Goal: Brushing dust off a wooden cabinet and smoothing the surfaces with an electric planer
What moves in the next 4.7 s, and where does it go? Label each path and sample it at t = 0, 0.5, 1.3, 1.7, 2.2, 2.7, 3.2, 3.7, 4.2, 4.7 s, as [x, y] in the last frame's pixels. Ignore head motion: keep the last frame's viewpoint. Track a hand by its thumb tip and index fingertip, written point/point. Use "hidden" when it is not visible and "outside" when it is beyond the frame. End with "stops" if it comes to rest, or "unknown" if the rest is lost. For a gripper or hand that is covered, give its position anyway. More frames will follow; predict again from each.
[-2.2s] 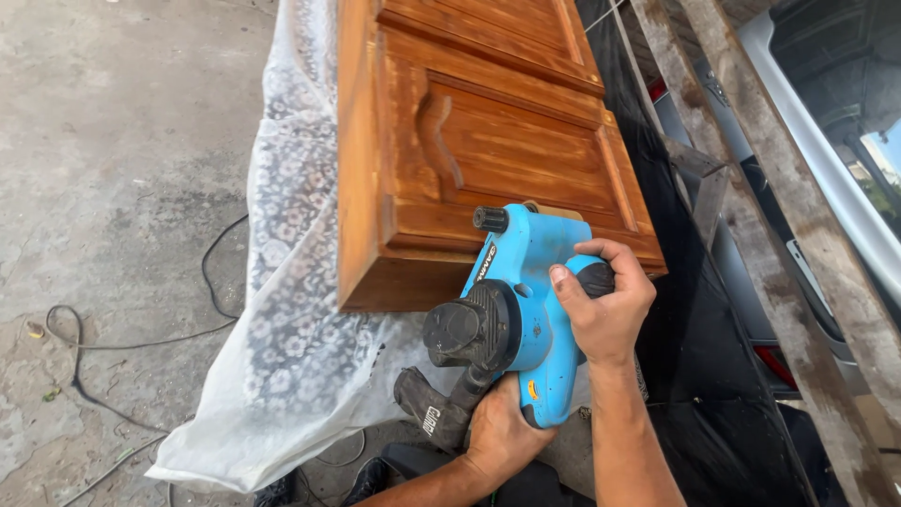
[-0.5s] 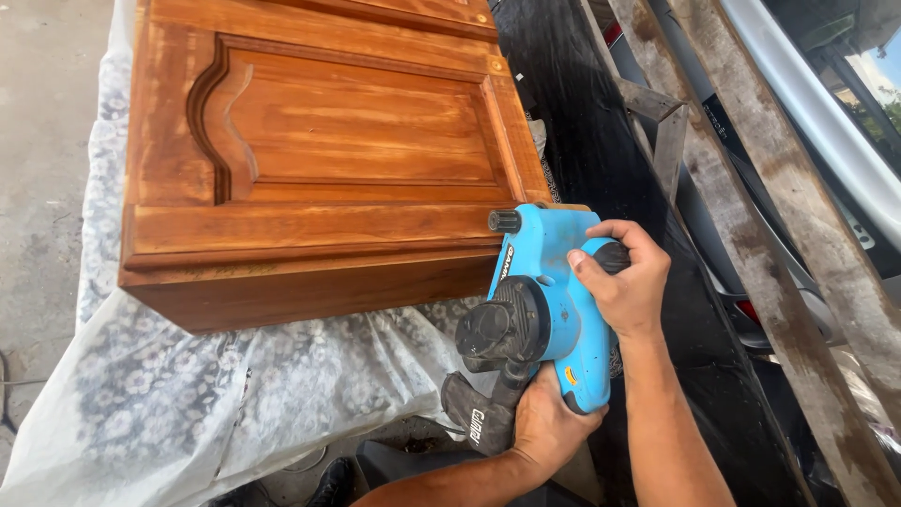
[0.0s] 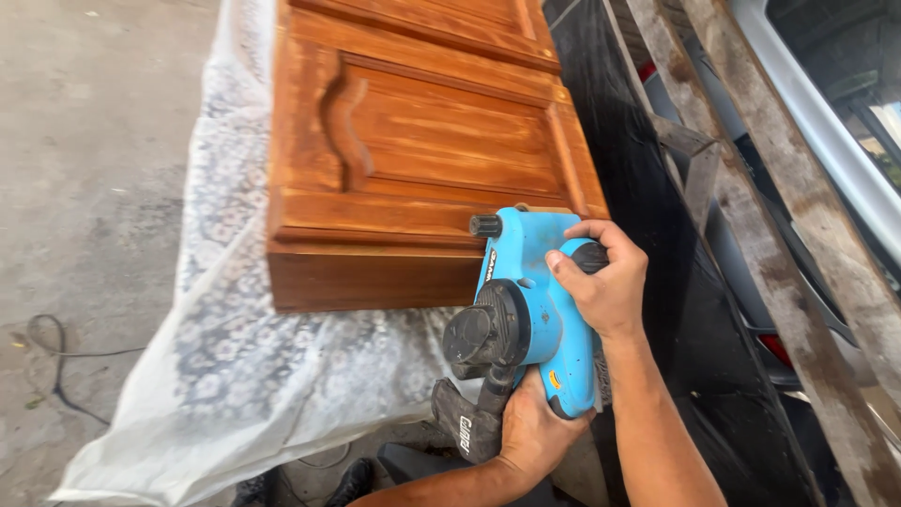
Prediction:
blue electric belt sander: [528, 313] [377, 307] [65, 348] [22, 202] [110, 160] [150, 88] [164, 25] [185, 23] [161, 35] [177, 10]
left hand: [592, 409]/[554, 366] [470, 412]/[435, 384] [79, 498]/[106, 422] outside [21, 235]/[34, 226] [69, 143]/[73, 141] [94, 74]/[122, 80] [106, 83]/[135, 87] [76, 101]/[90, 99] [96, 66]/[111, 72]
right hand: [553, 256]/[566, 238] [366, 239]/[388, 216] outside/[45, 268] outside/[2, 122] [103, 105]/[145, 108] [164, 33]/[196, 29] outside outside outside outside

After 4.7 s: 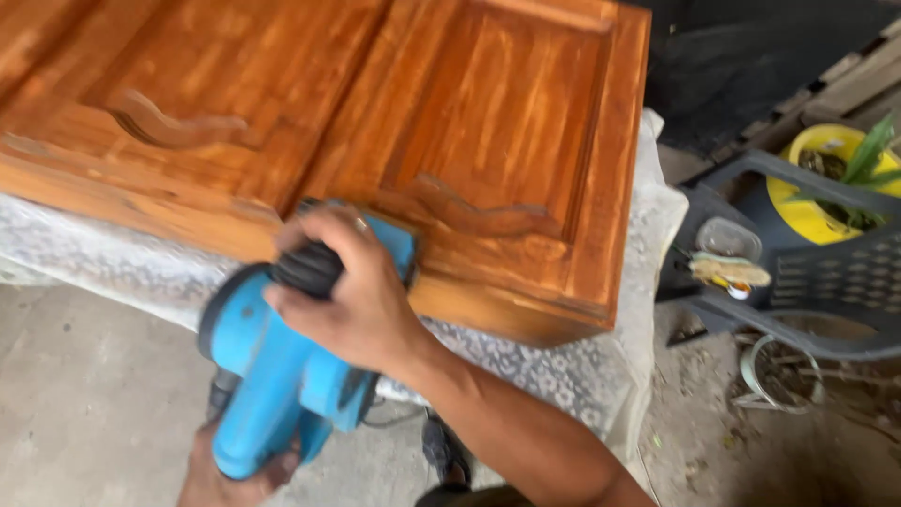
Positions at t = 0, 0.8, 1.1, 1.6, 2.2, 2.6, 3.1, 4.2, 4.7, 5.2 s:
blue electric belt sander: [293, 345] [309, 309] [406, 335] [606, 376] [342, 307] [354, 285] [725, 393] [606, 314] [603, 260] [620, 147]
left hand: [294, 450]/[291, 438] [314, 413]/[311, 409] [396, 436]/[384, 432] [600, 480]/[573, 453] [360, 405]/[339, 357] [346, 401]/[335, 385] [710, 482]/[660, 441] [661, 375]/[644, 353] [658, 316]/[644, 297] [672, 191]/[662, 175]
right hand: [276, 286]/[284, 242] [292, 253]/[295, 201] [417, 278]/[425, 226] [651, 326]/[667, 277] [335, 236]/[340, 183] [359, 210]/[364, 150] [822, 357]/[819, 300] [667, 228]/[655, 229] [648, 183]/[638, 185] [659, 86]/[648, 89]

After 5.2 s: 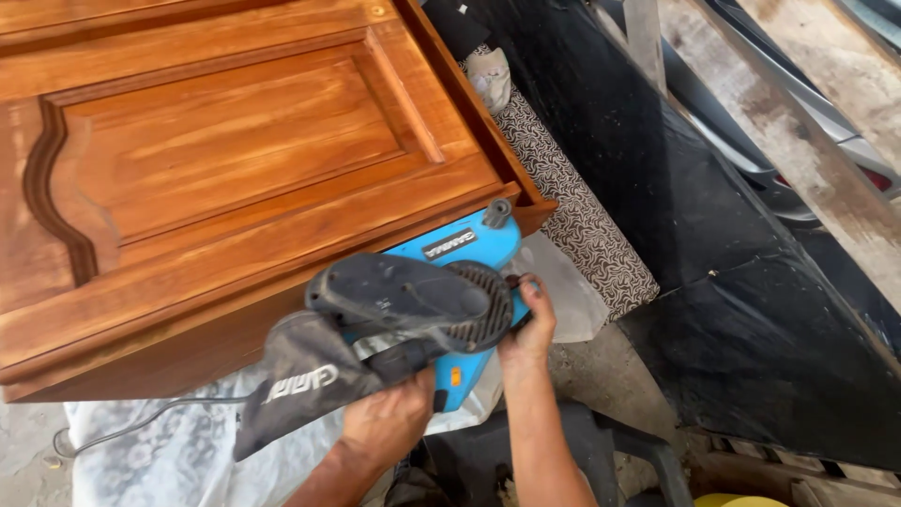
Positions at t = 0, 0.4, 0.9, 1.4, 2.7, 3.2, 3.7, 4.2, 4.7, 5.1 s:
blue electric belt sander: [422, 300] [472, 283] [470, 280] [443, 288] [455, 297] [346, 350] [176, 422] [251, 378] [143, 434] [65, 473]
left hand: [415, 384]/[423, 360] [454, 350]/[459, 327] [449, 352]/[456, 330] [438, 369]/[445, 361] [457, 365]/[463, 350] [345, 440]/[343, 412] outside/[183, 467] [229, 482]/[246, 447] outside/[152, 485] outside
right hand: [526, 284]/[522, 280] [566, 264]/[560, 262] [568, 263]/[562, 261] [545, 277]/[543, 274] [544, 283]/[539, 278] [455, 329]/[453, 324] [319, 396]/[333, 388] [380, 365]/[385, 356] [294, 410]/[307, 400] [227, 444]/[242, 431]

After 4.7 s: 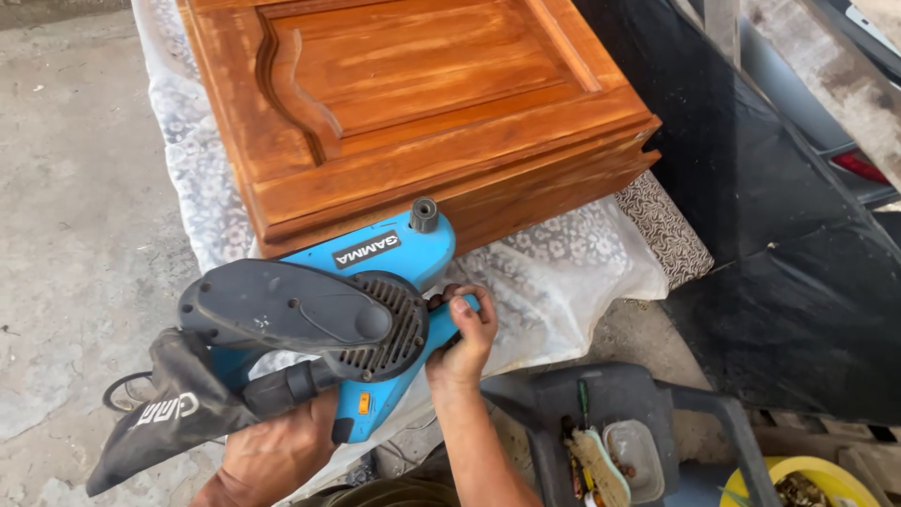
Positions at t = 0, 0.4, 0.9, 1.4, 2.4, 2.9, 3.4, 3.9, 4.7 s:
blue electric belt sander: [324, 317] [258, 346] [325, 326] [312, 342] [344, 330] [358, 319] [380, 311] [346, 328] [475, 277]
left hand: [330, 407]/[332, 363] [277, 429]/[265, 389] [329, 412]/[331, 383] [317, 415]/[315, 389] [351, 406]/[343, 375] [362, 395]/[360, 371] [381, 387]/[378, 361] [364, 400]/[354, 371] [479, 344]/[476, 317]
right hand: [454, 306]/[459, 301] [391, 334]/[398, 327] [435, 321]/[439, 315] [416, 332]/[420, 326] [443, 320]/[446, 313] [462, 310]/[463, 306] [478, 304]/[478, 300] [453, 315]/[454, 310] [557, 272]/[554, 269]

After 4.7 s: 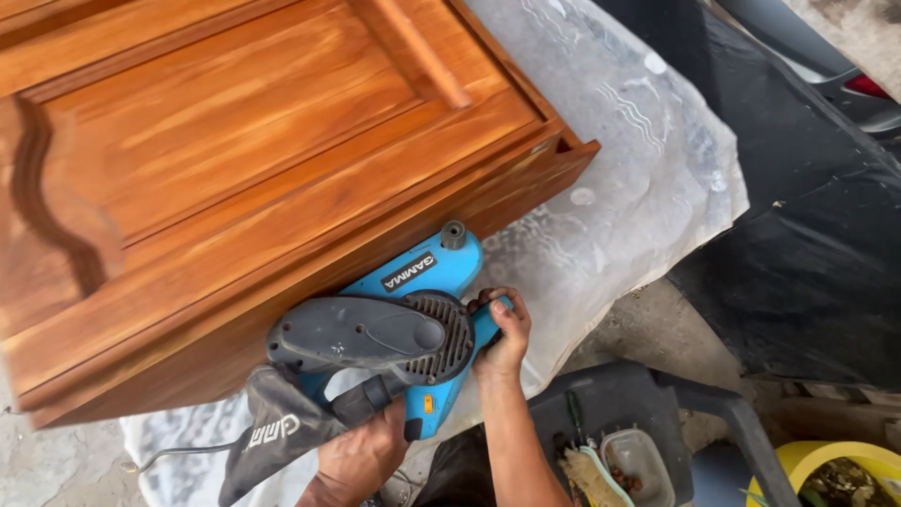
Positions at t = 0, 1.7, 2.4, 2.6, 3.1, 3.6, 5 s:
blue electric belt sander: [394, 331] [353, 353] [401, 355] [413, 366] [428, 335] [499, 279] [426, 331]
right hand: [492, 307]/[493, 300] [456, 314]/[459, 304] [477, 338]/[475, 344] [498, 338]/[495, 332] [513, 323]/[511, 311] [573, 264]/[566, 255] [502, 320]/[499, 308]

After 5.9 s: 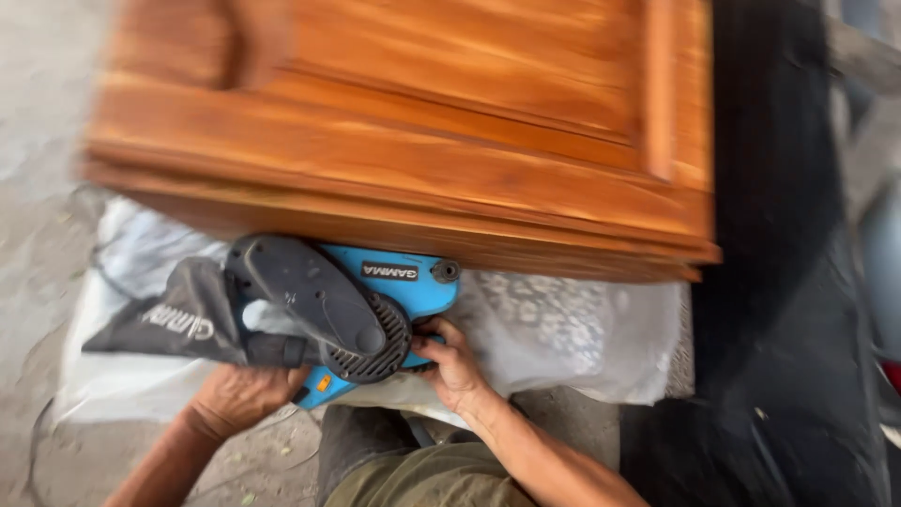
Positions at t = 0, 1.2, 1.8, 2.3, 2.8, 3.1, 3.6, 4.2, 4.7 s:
blue electric belt sander: [335, 307] [578, 313] [640, 359] [759, 341] [820, 350] [851, 362] [809, 347] [788, 286] [774, 275]
left hand: [290, 362]/[321, 337] [543, 360]/[563, 345] [635, 447]/[602, 414] [769, 451]/[726, 398] outside/[836, 381] outside outside outside/[895, 256] outside/[874, 250]
right hand: [414, 345]/[418, 332] [631, 345]/[627, 336] [726, 339]/[732, 325] [871, 337]/[894, 308] [891, 339]/outside [853, 378]/[856, 345] [797, 341]/[777, 294] [789, 284]/[752, 258] [785, 271]/[756, 247]

